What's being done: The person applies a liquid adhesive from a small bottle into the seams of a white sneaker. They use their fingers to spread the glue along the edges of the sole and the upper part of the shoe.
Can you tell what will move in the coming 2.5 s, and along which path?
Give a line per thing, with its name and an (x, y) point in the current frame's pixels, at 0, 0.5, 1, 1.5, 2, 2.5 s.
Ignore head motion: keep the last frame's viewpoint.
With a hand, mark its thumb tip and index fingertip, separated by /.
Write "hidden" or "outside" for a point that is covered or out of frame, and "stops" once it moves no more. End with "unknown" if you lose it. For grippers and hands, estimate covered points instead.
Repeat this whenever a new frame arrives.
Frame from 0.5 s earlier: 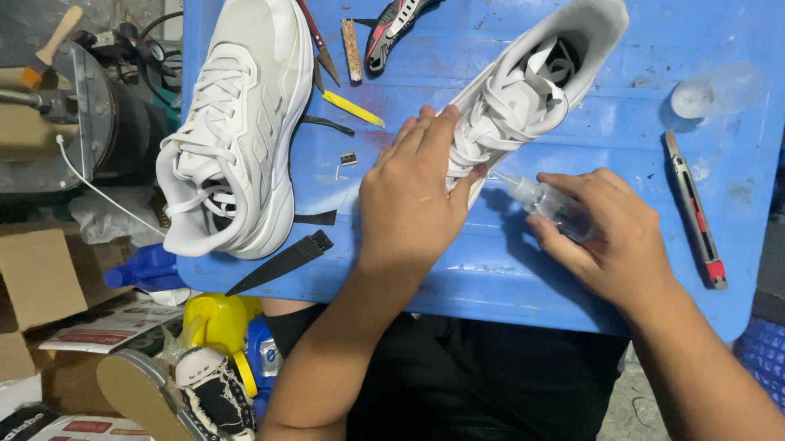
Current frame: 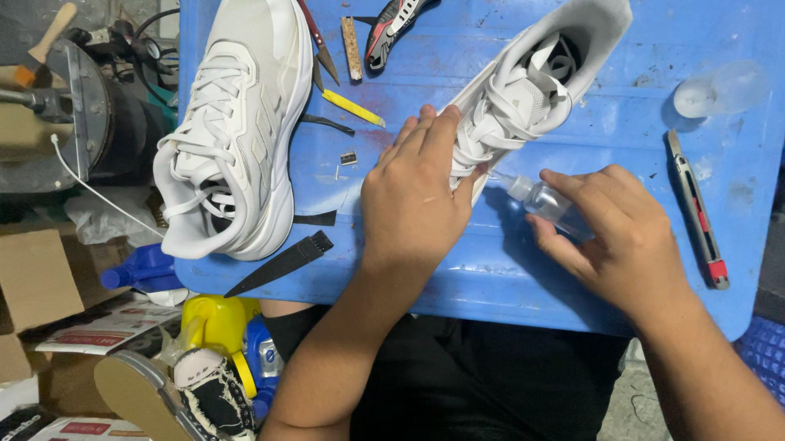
white sneaker: (508, 116) (505, 116) (505, 115) (502, 111) (484, 178) (478, 212)
small clear glue bottle: (553, 206) (550, 207) (551, 206) (560, 205) (601, 217) (609, 203)
left hand: (474, 171)/(449, 109) (468, 173)/(449, 110) (467, 172)/(450, 110) (478, 166)/(446, 105) (512, 260)/(425, 164) (502, 201)/(542, 181)
right hand: (535, 223)/(546, 173) (535, 224)/(545, 172) (537, 224)/(547, 172) (543, 228)/(558, 177) (594, 242)/(618, 196) (594, 231)/(615, 185)

